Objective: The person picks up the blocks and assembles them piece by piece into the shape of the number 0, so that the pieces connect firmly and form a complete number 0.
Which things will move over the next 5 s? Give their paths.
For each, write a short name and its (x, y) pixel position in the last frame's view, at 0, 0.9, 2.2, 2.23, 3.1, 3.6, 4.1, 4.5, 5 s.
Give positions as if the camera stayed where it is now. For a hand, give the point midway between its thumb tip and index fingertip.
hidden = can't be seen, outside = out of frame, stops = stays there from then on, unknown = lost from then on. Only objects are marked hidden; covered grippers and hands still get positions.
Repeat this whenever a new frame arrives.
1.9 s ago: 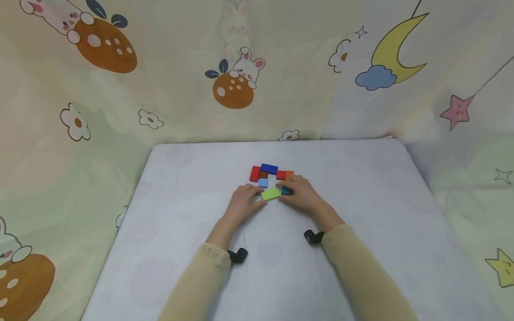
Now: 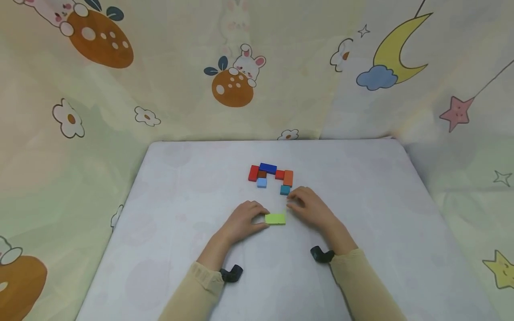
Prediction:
teal square block: (285, 190) (284, 190) (289, 210) stops
light blue square block: (262, 182) (262, 182) (262, 182) (262, 182) (262, 182) (262, 183) (262, 185) (260, 187) (256, 203)
left hand: (271, 221) (271, 221) (271, 221) (271, 221) (262, 199) (263, 184) (263, 186) (261, 187) (258, 203)
right hand: (288, 205) (287, 191) (291, 212) stops

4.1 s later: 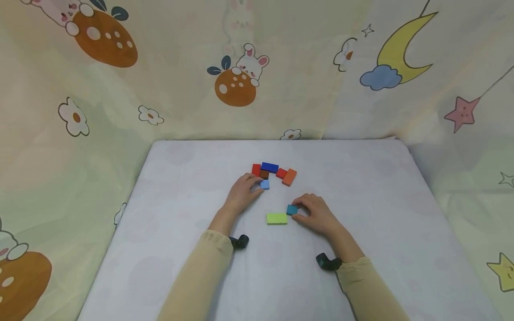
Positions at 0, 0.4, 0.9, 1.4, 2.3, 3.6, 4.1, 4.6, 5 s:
light blue square block: (264, 185) (262, 186) (258, 202) (260, 209) stops
orange rectangular block: (289, 177) (289, 177) (289, 177) (289, 177) (289, 177) (289, 177) (290, 178) (290, 189) (291, 194)
left hand: (265, 185) (263, 187) (260, 203) (262, 211) stops
right hand: (294, 211) (293, 211) (293, 211) (294, 211) (294, 212) (290, 177) (291, 178) (291, 190) (291, 195)

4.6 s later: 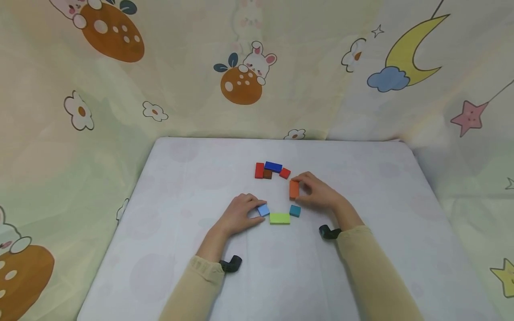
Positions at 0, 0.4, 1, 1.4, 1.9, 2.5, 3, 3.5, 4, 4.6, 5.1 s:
red rectangular block: (259, 170) (259, 170) (259, 170) (259, 170) (259, 170) (259, 170) (259, 170) (259, 170) (259, 171) (259, 185) (262, 194)
left hand: (268, 212) (268, 212) (268, 212) (268, 212) (267, 212) (267, 210) (261, 190) (259, 170) (259, 171) (261, 185) (262, 195)
right hand: (295, 190) (295, 195) (295, 196) (297, 192) (299, 195) (298, 201) stops

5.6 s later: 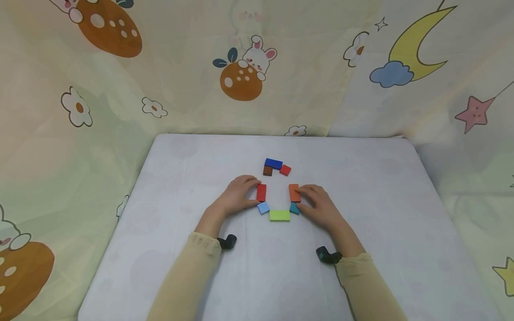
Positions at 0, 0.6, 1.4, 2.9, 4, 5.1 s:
left hand: (262, 193) (261, 199) (265, 210) stops
right hand: (298, 198) (297, 198) (298, 198) (291, 167) (293, 175) (293, 177)

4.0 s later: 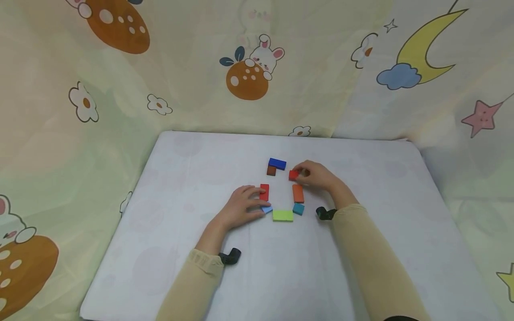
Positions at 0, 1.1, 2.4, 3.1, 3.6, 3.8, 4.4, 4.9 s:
left hand: (269, 211) (269, 211) (269, 210) (268, 172) (273, 171) (273, 171) (267, 177) (267, 178)
right hand: (297, 175) (298, 178) (301, 187) stops

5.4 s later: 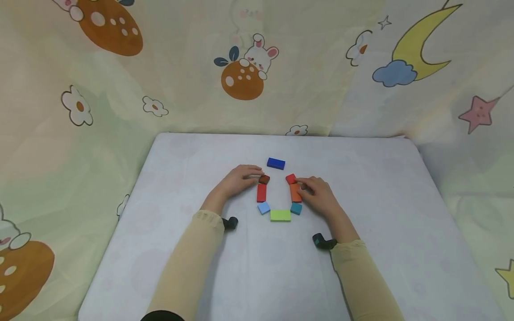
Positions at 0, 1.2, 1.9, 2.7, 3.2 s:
right hand: (298, 186) (298, 186) (295, 164) (280, 163) (281, 168)

